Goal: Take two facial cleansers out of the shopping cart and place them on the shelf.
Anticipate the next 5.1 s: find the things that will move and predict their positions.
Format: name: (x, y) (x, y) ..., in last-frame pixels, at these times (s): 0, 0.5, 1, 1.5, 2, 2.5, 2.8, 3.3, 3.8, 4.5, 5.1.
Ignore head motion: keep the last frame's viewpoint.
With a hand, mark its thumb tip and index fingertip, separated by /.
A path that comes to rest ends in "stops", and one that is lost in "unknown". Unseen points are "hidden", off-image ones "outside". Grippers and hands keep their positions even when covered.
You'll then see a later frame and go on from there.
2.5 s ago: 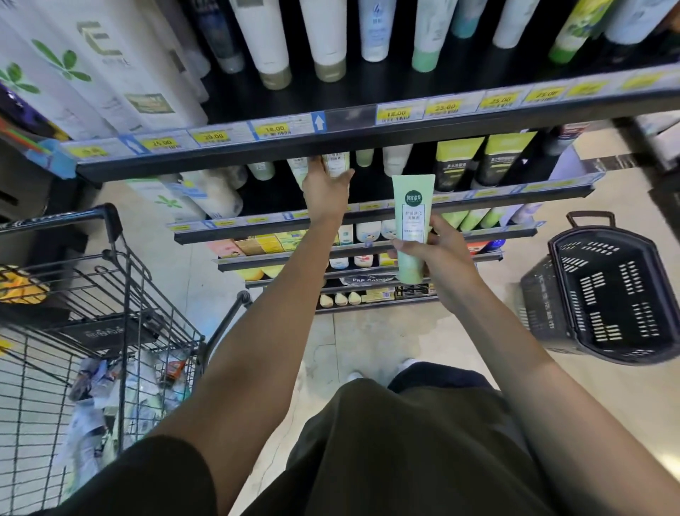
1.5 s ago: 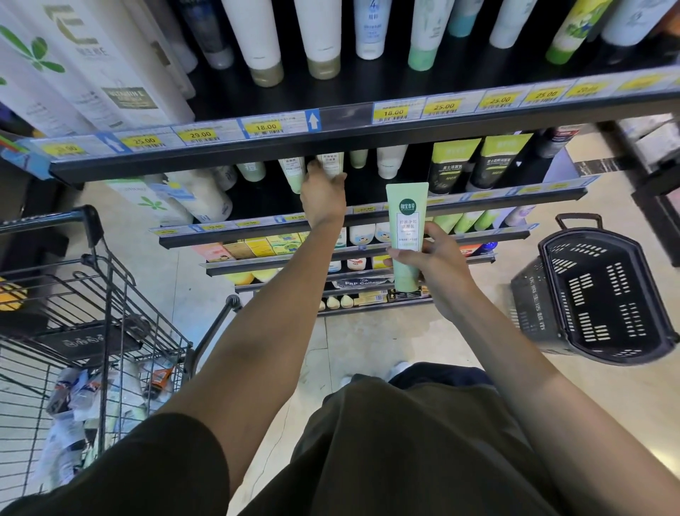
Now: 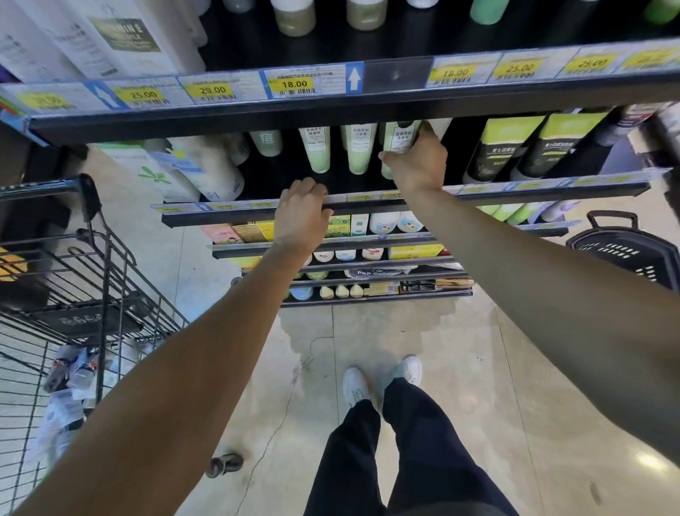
silver-blue Nivea Men tube with orange band: hidden hidden hidden hidden hidden hidden hidden hidden hidden (47, 390) (76, 384)
left hand: (327, 208)/(320, 192) (327, 209)/(319, 194) (326, 211)/(320, 193) (326, 211)/(318, 189) (250, 311)/(234, 293) outside outside outside outside (53, 504)/(26, 487) (49, 477)/(48, 472)
right hand: (379, 153)/(403, 140) (376, 149)/(396, 139) (376, 149)/(394, 139) (392, 181)/(403, 169) (320, 314)/(318, 280) outside/(159, 473) outside outside outside (69, 387)/(62, 381) (87, 374)/(75, 375)

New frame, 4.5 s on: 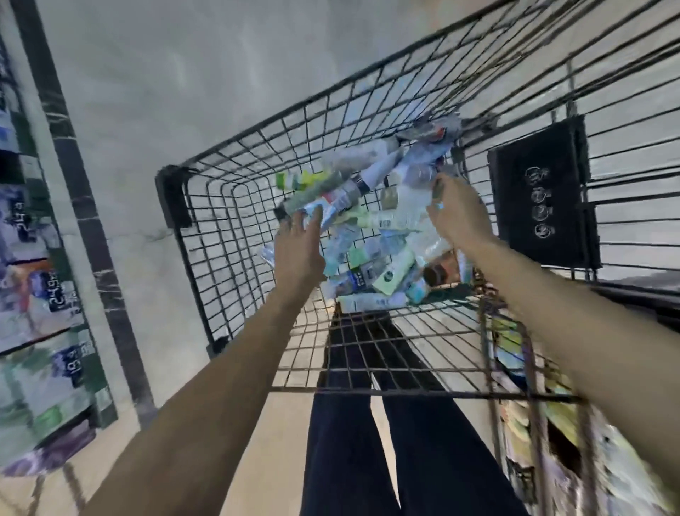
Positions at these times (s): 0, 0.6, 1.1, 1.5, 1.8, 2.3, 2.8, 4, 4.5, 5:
silver-blue Nivea Men tube: (336, 201) (341, 200) (338, 204) (329, 228) (337, 284) hidden hidden outside outside outside
silver-blue Nivea Men tube with orange band: (423, 174) (417, 180) (408, 206) (431, 216) (497, 238) hidden hidden outside outside outside
left hand: (302, 254)/(312, 206) (320, 216)/(321, 203) (328, 196)/(329, 202) (307, 183)/(324, 197) (303, 178)/(333, 205) outside/(391, 346) unknown
right hand: (432, 210)/(435, 189) (433, 195)/(428, 175) (429, 217)/(418, 195) (462, 229)/(444, 193) (505, 267)/(517, 219) unknown

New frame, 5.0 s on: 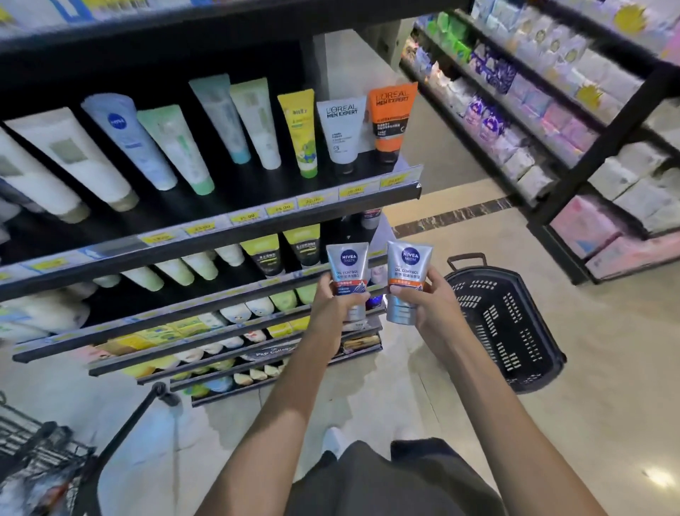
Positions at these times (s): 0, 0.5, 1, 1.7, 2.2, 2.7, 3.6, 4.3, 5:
silver-blue Nivea Men tube: (348, 276) (374, 228) (380, 217) (382, 222) stops
silver-blue Nivea Men tube with orange band: (407, 279) (442, 279) (454, 297) (448, 306) (392, 300) (349, 243) (338, 224) (338, 211) (337, 224)
left hand: (372, 296)/(352, 275) (392, 250)/(372, 236) (393, 232)/(378, 217) (393, 239)/(372, 224) (313, 281)/(306, 275) (267, 292)/(248, 284) (265, 293)/(249, 287) (263, 292)/(249, 285) (257, 298)/(246, 282)
right hand: (388, 296)/(399, 269) (429, 297)/(430, 268) (441, 315)/(440, 286) (435, 324)/(435, 293) (376, 318)/(387, 293) (331, 257)/(354, 234) (327, 242)/(348, 223) (332, 222)/(346, 211) (335, 247)/(342, 239)

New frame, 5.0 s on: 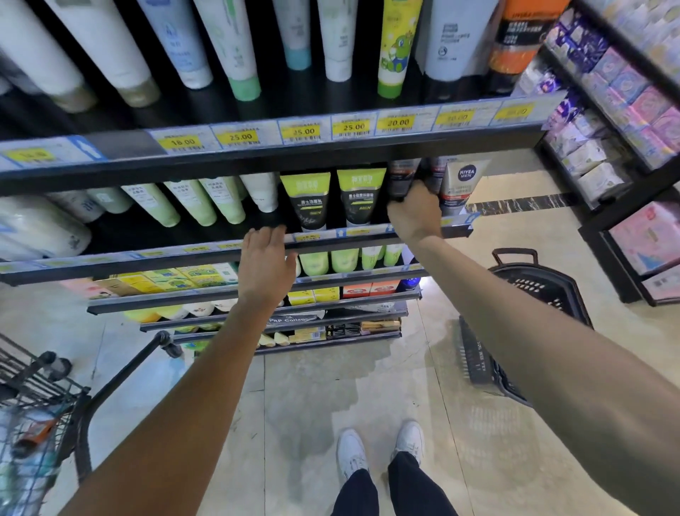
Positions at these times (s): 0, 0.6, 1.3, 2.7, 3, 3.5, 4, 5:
left hand: (290, 255)/(280, 233) (240, 367)/(223, 346) outside outside outside outside outside outside
right hand: (396, 207)/(404, 199) (344, 384)/(335, 337) outside outside outside outside outside outside

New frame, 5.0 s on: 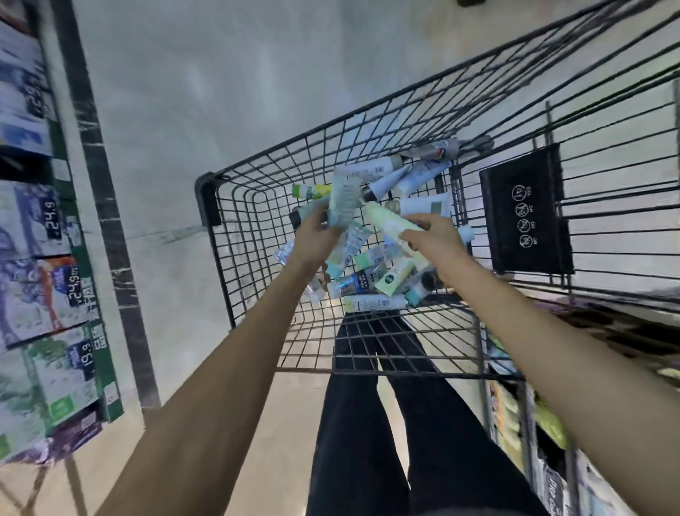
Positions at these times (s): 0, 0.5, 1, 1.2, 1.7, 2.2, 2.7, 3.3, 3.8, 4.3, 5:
light green cleanser tube: (342, 204) (326, 252) (440, 313) (514, 416) outside outside outside outside outside outside outside
light green cleanser tube: (395, 227) (466, 237) outside outside outside outside outside outside outside outside outside
left hand: (347, 226)/(342, 201) (368, 290)/(321, 239) (441, 361)/(457, 301) (506, 466)/(533, 380) outside outside outside outside outside outside outside
right hand: (401, 234)/(403, 219) (470, 261)/(482, 227) outside outside outside outside outside outside outside outside outside

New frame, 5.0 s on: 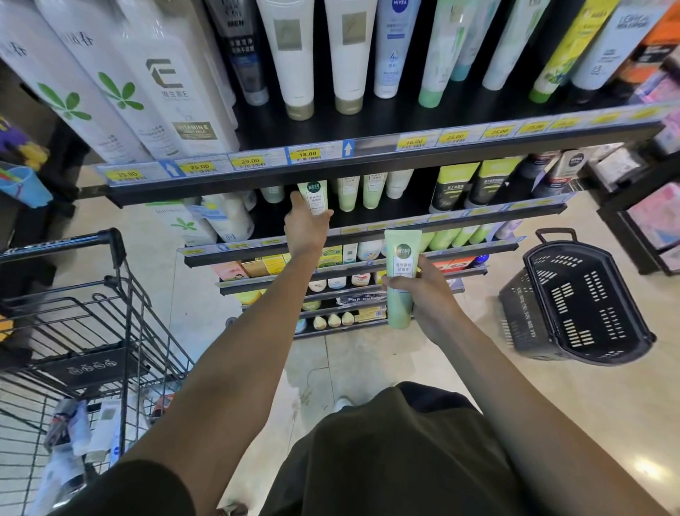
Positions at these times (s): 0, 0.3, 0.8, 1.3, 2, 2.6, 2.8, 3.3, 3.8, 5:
light green cleanser tube: (401, 276) (394, 275) (384, 261) (356, 205) (349, 198) (350, 197) (349, 197) (349, 197) (347, 200) hidden
left hand: (330, 211)/(308, 206) (331, 213)/(309, 205) (331, 218)/(308, 209) (304, 245)/(297, 234) (298, 240)/(294, 233) (298, 240)/(294, 235) (298, 240)/(294, 236) (296, 241)/(294, 237) (286, 270)/(279, 255) outside
right hand: (378, 281)/(390, 258) (374, 282)/(385, 259) (365, 266)/(377, 252) (340, 216)/(352, 198) (335, 211)/(345, 196) (338, 209)/(349, 195) (338, 210)/(348, 196) (338, 211)/(351, 200) (344, 264)/(338, 239) outside

